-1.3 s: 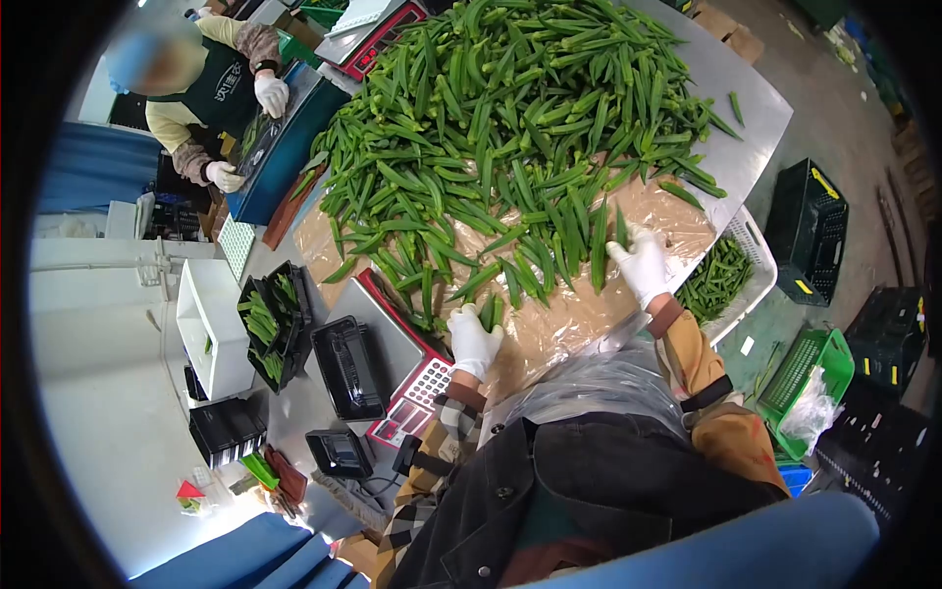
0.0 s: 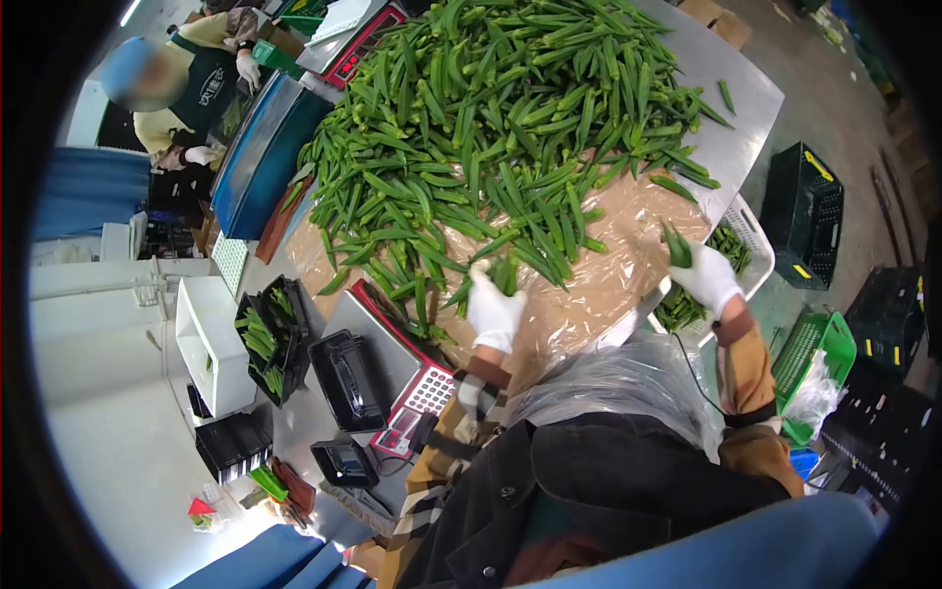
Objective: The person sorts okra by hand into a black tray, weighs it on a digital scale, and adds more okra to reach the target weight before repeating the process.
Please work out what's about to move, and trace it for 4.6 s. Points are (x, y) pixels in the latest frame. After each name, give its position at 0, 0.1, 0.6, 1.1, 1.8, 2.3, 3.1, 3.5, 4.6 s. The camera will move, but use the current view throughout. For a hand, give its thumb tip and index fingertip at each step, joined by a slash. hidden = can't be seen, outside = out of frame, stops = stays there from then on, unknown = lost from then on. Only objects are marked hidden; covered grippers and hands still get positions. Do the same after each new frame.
black plastic tray: (349, 380) (349, 380) (349, 380) (349, 380) (349, 380) (349, 380) (349, 380) (352, 366) (287, 254)
handful of green okra: (503, 274) (477, 272) (472, 281) (489, 302) (345, 381) (353, 376) (353, 376) (359, 364) (289, 256)
handful of green okra: (676, 244) (636, 232) (575, 219) (540, 284) hidden hidden hidden hidden hidden
left hand: (519, 288)/(485, 263) (492, 286)/(458, 260) (487, 295)/(466, 278) (497, 320)/(495, 298) (299, 398)/(315, 378) (320, 463)/(327, 451) (349, 420)/(344, 412) (360, 414)/(359, 405) (299, 280)/(299, 285)
right hand: (674, 270)/(684, 256) (635, 254)/(645, 235) (577, 238)/(586, 209) (534, 300)/(527, 271) (318, 404)/(321, 384) (609, 288)/(610, 264) (585, 273)/(586, 256) (543, 292)/(550, 277) (500, 324)/(497, 311)

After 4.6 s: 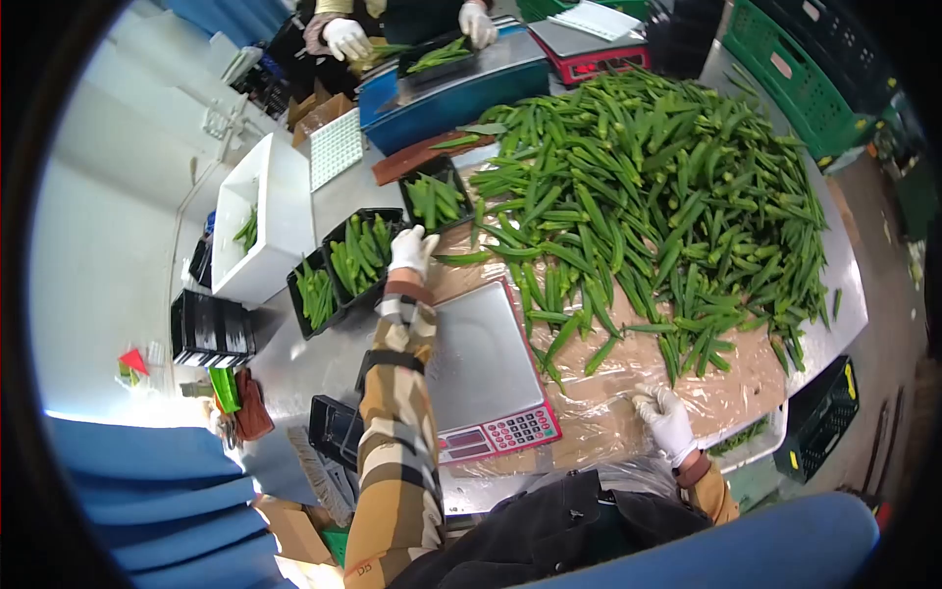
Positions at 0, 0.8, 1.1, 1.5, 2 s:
black plastic tray: (336, 431) (344, 431) (345, 427) (349, 427) (422, 374)
loose okra pods: hidden (669, 321) (650, 373) (653, 384) (653, 384)
left hand: (427, 230)/(424, 234) (375, 421)/(384, 437) (361, 416)/(371, 424) (365, 433)/(363, 443) (459, 434)/(442, 423)
right hand: (638, 403)/(636, 389) (656, 357)/(675, 312) (628, 436)/(637, 391) (723, 408)/(747, 381) (688, 418)/(705, 397)

